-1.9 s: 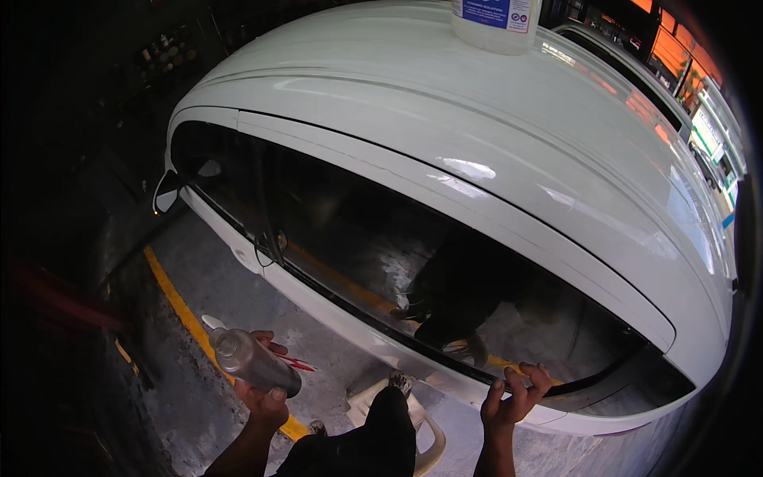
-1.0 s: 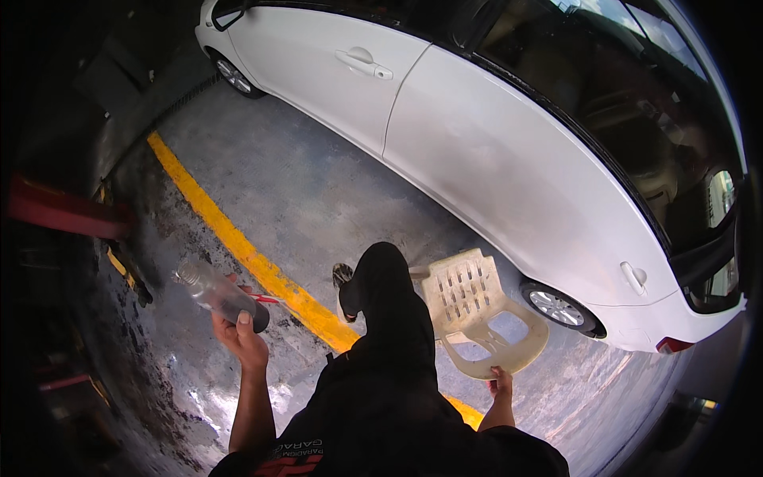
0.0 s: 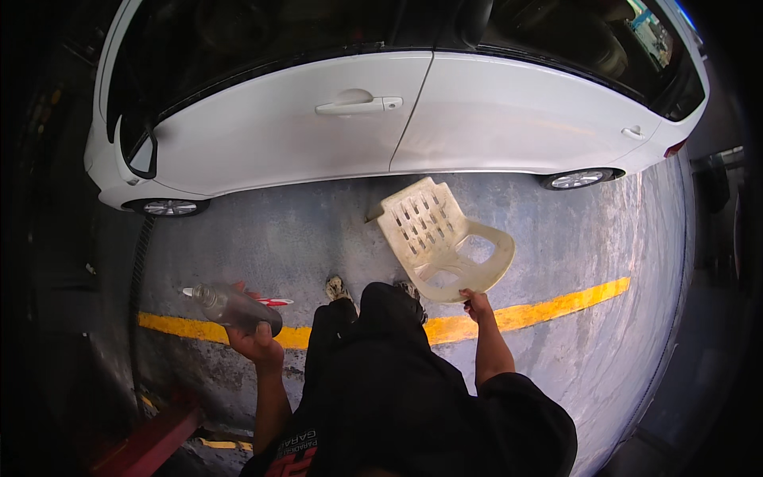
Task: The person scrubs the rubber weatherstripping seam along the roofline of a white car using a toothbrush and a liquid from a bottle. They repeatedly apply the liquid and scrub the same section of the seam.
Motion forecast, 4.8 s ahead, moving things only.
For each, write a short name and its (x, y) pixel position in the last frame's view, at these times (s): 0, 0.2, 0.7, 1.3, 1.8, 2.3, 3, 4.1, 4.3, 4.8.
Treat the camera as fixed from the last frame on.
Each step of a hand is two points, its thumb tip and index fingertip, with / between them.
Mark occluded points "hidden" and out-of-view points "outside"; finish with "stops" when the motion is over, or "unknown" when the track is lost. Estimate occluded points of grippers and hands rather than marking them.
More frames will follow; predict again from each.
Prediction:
clear plastic bottle: (240, 311) (206, 282) (274, 183) (457, 30) outside hidden hidden hidden hidden hidden
red and white toothbrush: (247, 298) (215, 273) (274, 177) (434, 11) outside hidden hidden hidden hidden hidden
beige plastic chair: (441, 244) (423, 244) (423, 231) (434, 247) (398, 194) stops
left hand: (260, 324)/(238, 290) (221, 300)/(208, 264) (285, 213)/(281, 173) (469, 52)/(456, 21) outside unknown
right hand: (460, 290)/(463, 291) (432, 295)/(436, 295) (432, 288)/(435, 290) (449, 248)/(455, 253) outside unknown

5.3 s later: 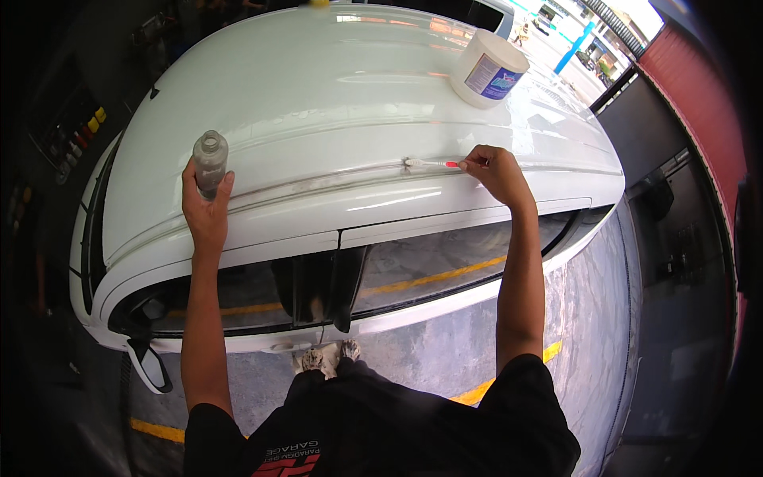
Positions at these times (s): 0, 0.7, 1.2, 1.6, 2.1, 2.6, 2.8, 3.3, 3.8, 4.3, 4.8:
clear plastic bottle: (210, 165) (179, 171) (166, 201) (186, 309) (177, 334) (172, 333) (167, 339) (163, 332) (163, 324) stops
red and white toothbrush: (447, 165) (412, 173) (402, 174) (240, 198) (168, 228) (121, 252) (126, 249) (119, 252) (130, 244) (126, 251) (122, 252)
left hand: (228, 174)/(203, 154) (199, 181)/(176, 171) (189, 211)/(166, 200) (202, 314)/(177, 299) (191, 339)/(167, 328) (184, 341)/(162, 329) (179, 344)/(159, 333) (175, 339)/(154, 329) (178, 332)/(156, 321) stops
right hand: (456, 163)/(465, 166) (440, 170)/(451, 172) (412, 175)/(426, 179) (253, 194)/(270, 193) (175, 225)/(184, 225) (129, 243)/(134, 240) (128, 243)/(133, 241) (123, 245)/(129, 243) (132, 241)/(139, 238) (131, 244)/(137, 242) (126, 245)/(133, 242)

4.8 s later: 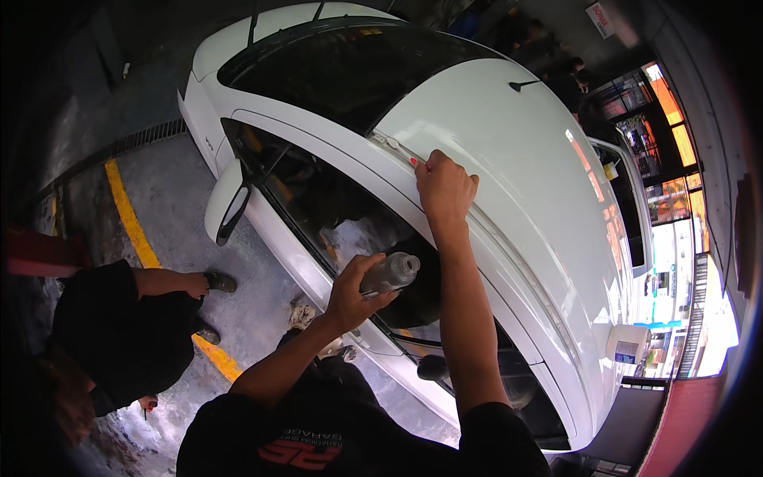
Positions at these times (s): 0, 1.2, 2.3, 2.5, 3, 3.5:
clear plastic bottle: (389, 274) (488, 253) (566, 278) (567, 279) (569, 279) (566, 258)
red and white toothbrush: (411, 160) (537, 298) (570, 354) (576, 369) (566, 345) (573, 354)
left hand: (392, 295)/(381, 255) (484, 283)/(488, 247) (560, 298)/(560, 276) (560, 298)/(561, 278) (562, 298)/(565, 277) (560, 281)/(560, 256)
right hand: (429, 169)/(437, 178) (548, 318)/(550, 329) (575, 366)/(575, 371) (576, 373)/(576, 378) (572, 357)/(573, 363) (575, 363)/(575, 370)

